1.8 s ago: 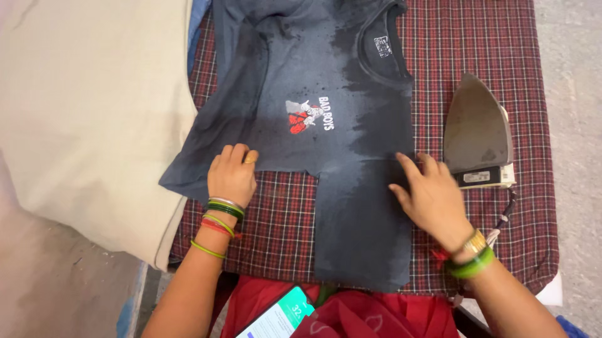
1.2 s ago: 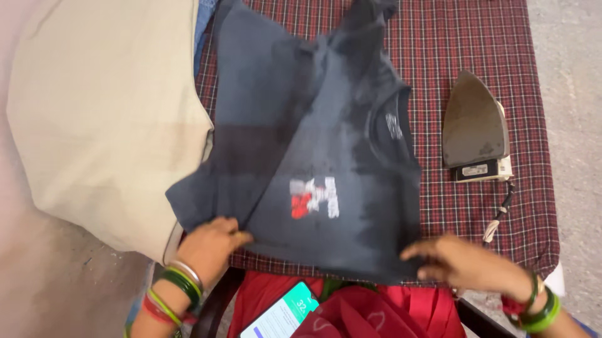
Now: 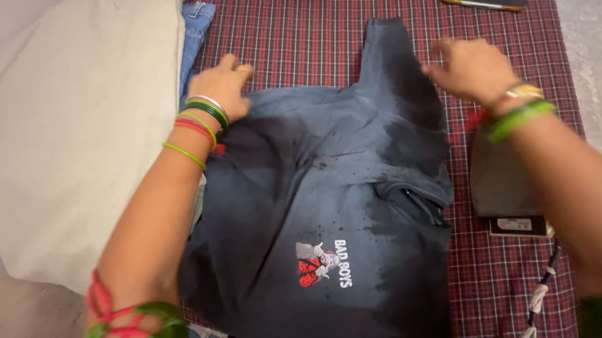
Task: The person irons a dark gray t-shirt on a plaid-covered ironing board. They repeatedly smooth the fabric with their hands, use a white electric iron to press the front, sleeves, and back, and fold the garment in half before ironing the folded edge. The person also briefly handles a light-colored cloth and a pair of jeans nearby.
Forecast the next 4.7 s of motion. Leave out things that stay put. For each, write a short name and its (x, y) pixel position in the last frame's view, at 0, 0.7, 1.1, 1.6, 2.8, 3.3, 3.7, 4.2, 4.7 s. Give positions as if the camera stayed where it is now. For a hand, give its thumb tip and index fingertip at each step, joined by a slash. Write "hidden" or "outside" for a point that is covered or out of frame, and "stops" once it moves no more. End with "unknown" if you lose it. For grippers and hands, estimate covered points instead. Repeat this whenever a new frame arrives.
dark gray printed t-shirt: (320, 207) (328, 187) (323, 190) (325, 192) (322, 195) (321, 201) (320, 199) (326, 207) (316, 206)
white electric iron: (508, 188) (508, 188) (508, 188) (508, 188) (508, 188) (508, 188) (508, 188) (519, 199) (430, 222)
left hand: (242, 102)/(243, 83) (278, 89)/(272, 62) (348, 155)/(349, 121) (357, 159)/(356, 126) (358, 161)/(358, 129) (360, 167)/(358, 139) (420, 248)/(426, 226) (415, 273)/(427, 256) (336, 264)/(329, 243)
right hand: (423, 69)/(437, 51) (391, 61)/(405, 47) (393, 93)/(397, 69) (354, 46)/(358, 35) unknown

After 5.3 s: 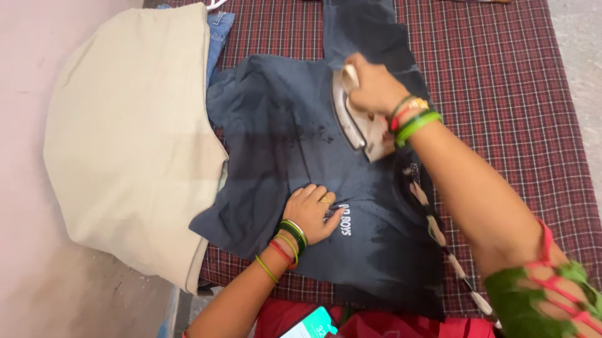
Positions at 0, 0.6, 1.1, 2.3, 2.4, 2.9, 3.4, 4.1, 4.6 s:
dark gray printed t-shirt: (320, 164) (322, 165) (321, 166) (325, 160) (326, 156) (327, 158) (329, 162) (329, 168) (327, 177)
white electric iron: (362, 115) (334, 105) (365, 138) (418, 96) (418, 84) (420, 81) (505, 115) (531, 124) (531, 124)
left hand: (342, 212)/(331, 203) (342, 208)/(331, 199) (342, 208)/(327, 205) (339, 204)/(325, 203) (338, 203)/(324, 202) (337, 202)/(323, 201) (334, 208)/(325, 202) (261, 198)/(270, 199) (264, 216)/(273, 215)
right hand: (357, 93)/(348, 65) (328, 78)/(323, 58) (365, 108)/(362, 86) (418, 63)/(423, 47) (418, 52)/(423, 36) (417, 41)/(428, 27) (507, 92)/(520, 59) (443, 197)/(433, 182) (428, 233)/(415, 230)

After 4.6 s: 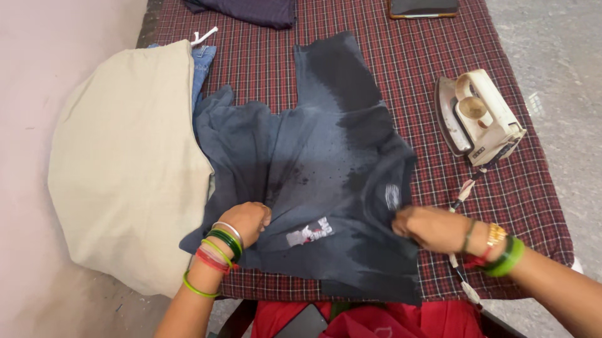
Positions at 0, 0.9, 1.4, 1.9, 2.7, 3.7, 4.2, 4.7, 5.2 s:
dark gray printed t-shirt: (310, 183) (320, 181) (321, 176) (314, 176) (316, 174) (315, 172) (315, 173) (313, 169) (314, 176)
white electric iron: (478, 117) (472, 113) (403, 110) (335, 79) (359, 61) (374, 57) (380, 97) (323, 75) (346, 102)
left hand: (256, 226)/(263, 224) (332, 196)/(328, 170) (347, 198)/(355, 164) (344, 198)/(352, 165) stops
right hand: (407, 225)/(396, 224) (462, 106)/(477, 75) (413, 109)/(409, 73) (336, 67)/(328, 39) (360, 48)/(358, 25) (375, 46)/(378, 21) (378, 86)/(369, 60) (328, 61)/(317, 36) (345, 86)/(338, 59)

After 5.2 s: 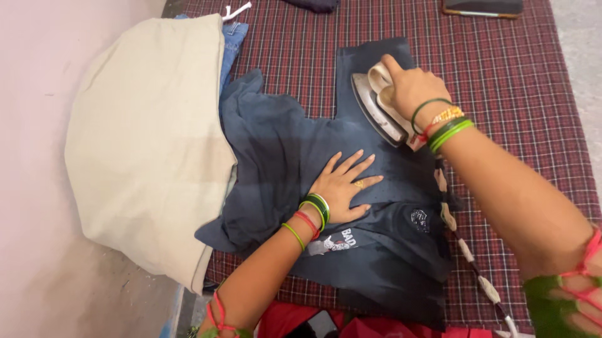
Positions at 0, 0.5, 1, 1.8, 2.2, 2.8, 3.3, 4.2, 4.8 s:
dark gray printed t-shirt: (339, 183) (339, 178) (338, 181) (335, 177) (336, 182) (329, 186) (335, 184) (324, 234) (350, 133)
white electric iron: (386, 105) (384, 53) (413, 101) (417, 63) (462, 124) (548, 210) (576, 228) stops
left hand: (366, 208)/(381, 177) (365, 205)/(380, 173) (364, 209)/(379, 178) (361, 203)/(376, 172) (364, 203)/(377, 171) (363, 208)/(371, 174) (362, 203)/(374, 172) (213, 167)/(223, 143) (184, 6)/(225, 4)
right hand: (388, 87)/(385, 55) (396, 46)/(396, 9) (418, 80)/(422, 44) (425, 52)/(434, 16) (464, 97)/(483, 58) (473, 159)/(475, 136) (426, 179)/(430, 162) (452, 258)/(452, 244) outside/(601, 45)

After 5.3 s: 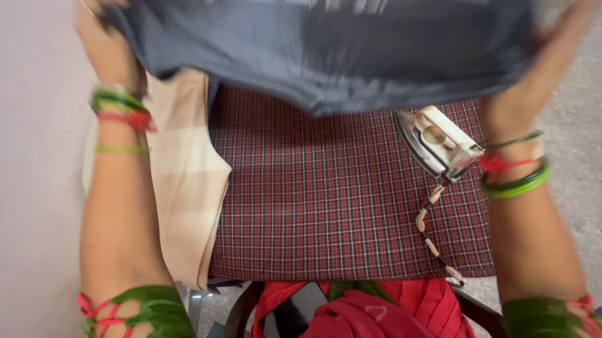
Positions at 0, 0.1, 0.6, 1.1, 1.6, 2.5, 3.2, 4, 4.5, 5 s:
dark gray printed t-shirt: (320, 47) (304, 79) (306, 117) (302, 115) (297, 124) (293, 132) (289, 135) (290, 141) stops
left hand: (130, 34)/(133, 18) (164, 84)/(172, 77) (276, 181)/(272, 165) (232, 148)/(224, 138) (219, 162)/(210, 147) (251, 225)/(259, 211) (266, 218)/(269, 205) (252, 207)/(243, 190) (257, 219)/(251, 199) (259, 220)/(249, 200)
right hand: (472, 24)/outside (439, 100)/(433, 84) (428, 134)/(434, 113) (388, 187)/(388, 163) (395, 218)/(403, 180) (416, 243)/(407, 229) (413, 193)/(425, 181) (422, 223)/(415, 203) (426, 244)/(427, 202) (424, 245)/(431, 204)

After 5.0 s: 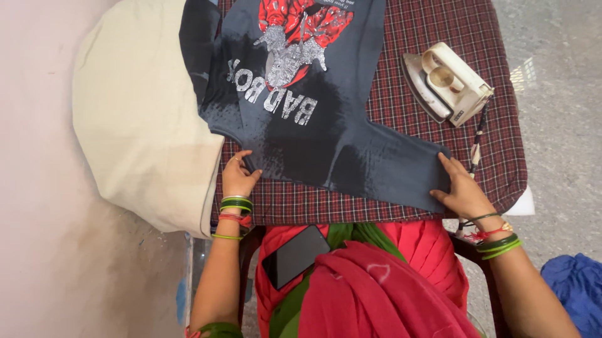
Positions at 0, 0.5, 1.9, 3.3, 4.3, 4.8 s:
white electric iron: (448, 84) (448, 84) (448, 84) (371, 159) (406, 179) (425, 160)
left hand: (262, 172)/(251, 151) (319, 150)/(313, 121) (416, 184)/(418, 150) (344, 229)/(339, 194) (339, 219)/(340, 190) (339, 216)/(340, 188)
right hand: (433, 194)/(443, 152) (401, 148)/(405, 125) (449, 110)/(460, 98) (370, 150)/(374, 120) (406, 168)/(412, 139) (429, 146)/(439, 117)

